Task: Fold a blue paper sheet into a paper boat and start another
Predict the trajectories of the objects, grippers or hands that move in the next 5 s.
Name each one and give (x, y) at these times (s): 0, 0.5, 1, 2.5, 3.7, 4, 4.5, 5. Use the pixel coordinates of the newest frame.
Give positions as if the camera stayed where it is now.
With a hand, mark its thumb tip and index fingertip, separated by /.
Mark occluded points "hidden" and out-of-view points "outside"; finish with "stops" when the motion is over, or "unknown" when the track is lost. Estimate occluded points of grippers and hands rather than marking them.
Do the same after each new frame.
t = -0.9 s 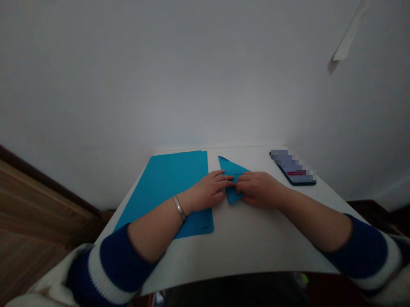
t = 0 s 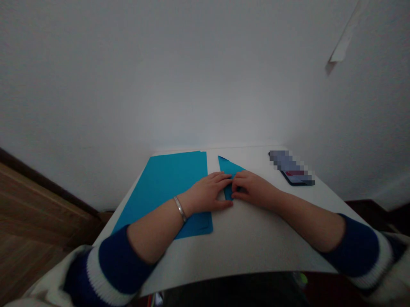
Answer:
left hand: (233, 206)/(235, 182) (231, 203)/(234, 183) (230, 208)/(234, 183) (227, 195)/(233, 182) (225, 177)/(221, 150) (229, 184)/(237, 172) (231, 187)/(234, 168) (227, 177)/(227, 163)
right hand: (233, 195)/(234, 194) (236, 197)/(233, 201) (240, 190)/(238, 197) (234, 190)/(234, 176) (236, 181)/(235, 155) (236, 178)/(238, 154) (232, 182)/(236, 155) (237, 177)/(232, 159)

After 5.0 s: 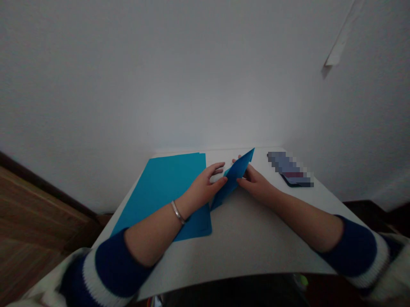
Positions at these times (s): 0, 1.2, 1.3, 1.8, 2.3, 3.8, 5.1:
folded blue paper: (234, 177) (229, 185) (228, 187) (231, 186) (231, 185) (226, 184) (228, 188)
left hand: (226, 178)/(226, 164) (213, 180)/(226, 169) (214, 181)/(228, 172) (210, 189)/(228, 176) (214, 180)/(217, 168) (222, 187)/(218, 174) (225, 192)/(225, 175)
right hand: (236, 179)/(231, 160) (240, 179)/(232, 168) (238, 180)/(230, 168) (250, 181)/(240, 183) (251, 179)/(250, 177) (237, 191)/(229, 183) (236, 199)/(223, 178)

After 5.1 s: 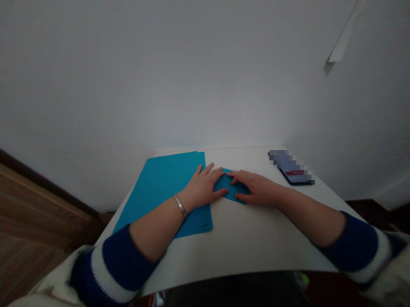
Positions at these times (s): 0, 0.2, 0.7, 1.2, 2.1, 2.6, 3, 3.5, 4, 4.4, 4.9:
left hand: (226, 190)/(227, 173) (224, 186)/(226, 175) (230, 197)/(227, 174) (232, 196)/(228, 172) (232, 196)/(222, 171) (231, 195)/(222, 171) (230, 195)/(221, 171) (232, 204)/(228, 171) (226, 182)/(230, 167) (230, 190)/(237, 173) (220, 186)/(232, 173)
right hand: (237, 197)/(225, 176) (241, 190)/(228, 179) (244, 186)/(232, 180) (242, 187)/(225, 176) (243, 185)/(234, 174) (243, 184)/(237, 174) (254, 177)/(251, 178) (247, 176)/(240, 170) (241, 177)/(235, 171) (244, 176)/(243, 175) (244, 179)/(240, 176)

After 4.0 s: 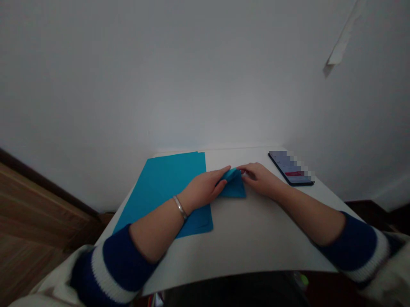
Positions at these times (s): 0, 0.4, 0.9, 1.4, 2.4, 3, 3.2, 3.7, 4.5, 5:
left hand: (226, 182)/(230, 167) (231, 190)/(238, 173) (221, 186)/(232, 174) (215, 183)/(224, 166) (222, 186)/(224, 172) (229, 198)/(224, 172) (229, 200)/(223, 172) (230, 210)/(225, 171) (225, 184)/(228, 181) (224, 184)/(218, 188)
right hand: (242, 178)/(235, 171) (245, 177)/(243, 176) (244, 180)/(240, 177) (245, 180)/(241, 175) (244, 188)/(232, 174) (240, 186)/(238, 185) (244, 183)/(242, 186) (237, 192)/(231, 187) (240, 187)/(236, 185) (243, 186)/(244, 187)

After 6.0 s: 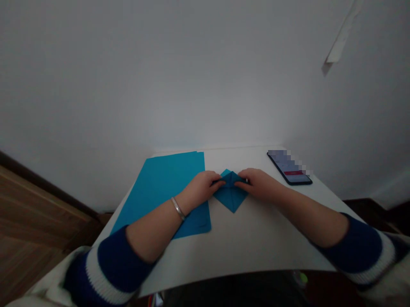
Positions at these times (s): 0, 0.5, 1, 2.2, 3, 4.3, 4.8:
left hand: (224, 182)/(219, 188) (220, 181)/(215, 185) (220, 183)/(212, 185) (226, 190)/(220, 192) (215, 180)/(211, 184) (221, 183)/(214, 186) (224, 187)/(222, 178)
right hand: (236, 184)/(239, 186) (239, 176)/(244, 179) (240, 176)/(245, 179) (237, 192)/(242, 191) (250, 185)/(258, 189) (235, 180)/(239, 180) (237, 181)/(240, 179)

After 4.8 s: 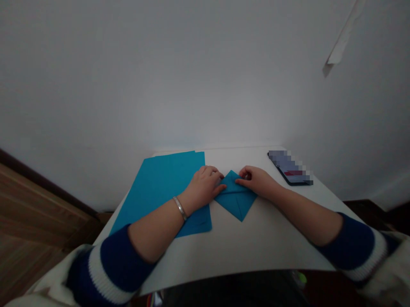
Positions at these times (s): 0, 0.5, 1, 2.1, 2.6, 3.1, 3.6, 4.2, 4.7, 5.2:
folded blue paper: (236, 194) (236, 191) (236, 191) (236, 192) (232, 192) (231, 193) (230, 191) (229, 191) stops
left hand: (224, 187)/(223, 178) (227, 184)/(228, 176) (230, 186)/(227, 183) (230, 185)/(223, 192) (230, 184)/(228, 182) (231, 187)/(228, 183) (229, 185)/(226, 180) (230, 186)/(223, 176) (229, 185)/(221, 174) (228, 184)/(221, 171)
right hand: (237, 181)/(240, 179) (236, 174)/(234, 169) (236, 174)/(232, 171) (236, 173)/(240, 180) (234, 175)/(236, 182) (232, 179)/(239, 187) (235, 177)/(243, 185) (231, 187)/(234, 189) (233, 184)/(237, 188) (236, 182)/(244, 186)

